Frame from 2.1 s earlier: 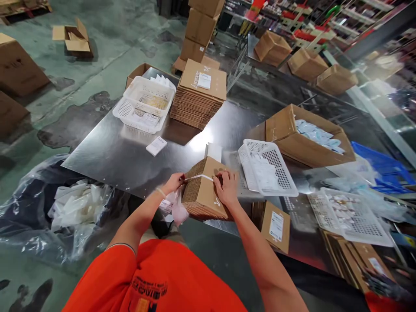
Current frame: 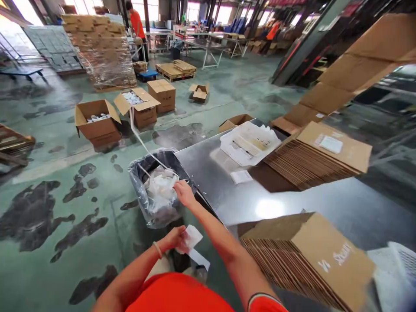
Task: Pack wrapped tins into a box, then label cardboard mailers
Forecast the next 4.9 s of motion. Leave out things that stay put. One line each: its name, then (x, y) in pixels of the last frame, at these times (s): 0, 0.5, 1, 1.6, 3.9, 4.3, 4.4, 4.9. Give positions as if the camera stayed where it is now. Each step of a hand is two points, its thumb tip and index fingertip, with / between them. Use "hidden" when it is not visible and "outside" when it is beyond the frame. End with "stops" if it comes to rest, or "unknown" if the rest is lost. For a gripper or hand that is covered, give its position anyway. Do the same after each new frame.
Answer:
long strip of shipping labels: (192, 241) (212, 241) (238, 240) (288, 290) (281, 270) (293, 293) (299, 297) (276, 288)
white plastic strap: (148, 152) (166, 173) (183, 193) stops
brown cardboard mailer: hidden hidden (327, 252) (327, 252) (381, 294) outside outside outside
right hand: (173, 185)/(175, 191) (222, 217)/(223, 213) (248, 248)/(253, 246) (324, 301)/(308, 294) outside/(380, 311) outside outside (285, 291)/(288, 281)

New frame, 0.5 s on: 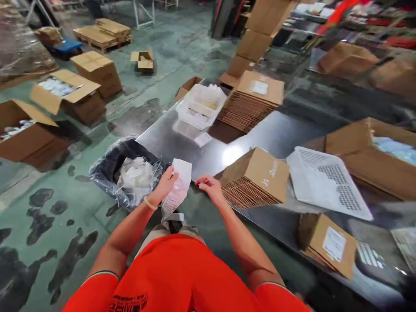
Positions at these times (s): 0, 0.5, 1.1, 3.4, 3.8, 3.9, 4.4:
long strip of shipping labels: (193, 204) (211, 195) (249, 211) (243, 199) (253, 210) (256, 211) (243, 213)
white plastic strap: (136, 163) (160, 174) stops
brown cardboard mailer: hidden (267, 173) (267, 173) (295, 182) (361, 244) (377, 252) (364, 251)
right hand: (195, 183)/(195, 178) (219, 197)/(222, 193) (269, 206)/(260, 207) (298, 201)/(296, 192) (378, 264)/(378, 250) (347, 246)/(353, 239) (248, 212)/(248, 204)

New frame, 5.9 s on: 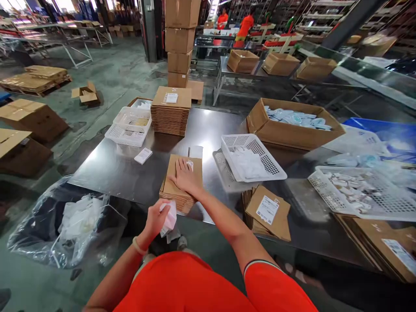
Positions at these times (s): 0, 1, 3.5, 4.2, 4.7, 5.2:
long strip of shipping labels: (168, 217) (180, 223) (182, 213) (168, 212) (167, 230) (175, 211)
brown cardboard mailer: (183, 176) (276, 214) (274, 211) hidden hidden hidden
brown cardboard mailer: hidden (191, 177) (198, 176) (271, 213) stops
left hand: (168, 206)/(169, 203) (184, 228)/(183, 210) (181, 201)/(181, 192) (164, 205)/(162, 192) (170, 222)/(169, 211) (182, 222)/(181, 213)
right hand: (172, 171)/(178, 157) (247, 208)/(254, 204) (215, 181)/(212, 176) (171, 232)/(171, 226) (169, 215)/(169, 209) (190, 185)/(188, 188)

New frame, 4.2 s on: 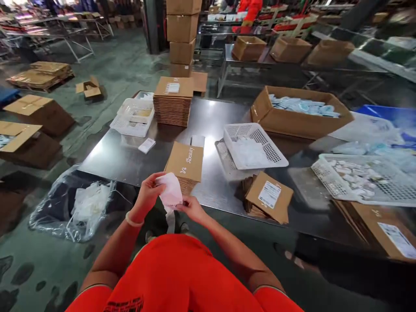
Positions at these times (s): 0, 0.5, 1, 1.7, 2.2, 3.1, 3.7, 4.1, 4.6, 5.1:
long strip of shipping labels: (170, 191) (170, 206) (177, 191) (169, 197) (176, 195) (165, 204) (175, 191) (180, 191) (169, 196) (172, 190)
brown cardboard mailer: (185, 161) (185, 161) (185, 161) (185, 161) (224, 164) (268, 191) (268, 191) (268, 191) (268, 191) hidden
brown cardboard mailer: hidden hidden hidden hidden (184, 160) (184, 160) (184, 160) (184, 160) (184, 160) (263, 175)
left hand: (167, 183)/(165, 172) (173, 199)/(172, 191) (183, 199)/(183, 193) (169, 185)/(171, 183) (179, 186)/(181, 184) (160, 186)/(157, 177) (178, 197)/(178, 191) (180, 195)/(181, 194) (171, 179)/(170, 171) (176, 190)/(177, 184)
right hand: (174, 207)/(174, 204) (171, 194)/(171, 189) (191, 167)/(190, 170) (172, 159)/(179, 148) (237, 171)/(235, 171) (167, 193)/(169, 189) (184, 175)/(184, 178) (193, 151)/(194, 149) (180, 157)/(189, 149) (275, 188)/(274, 187)

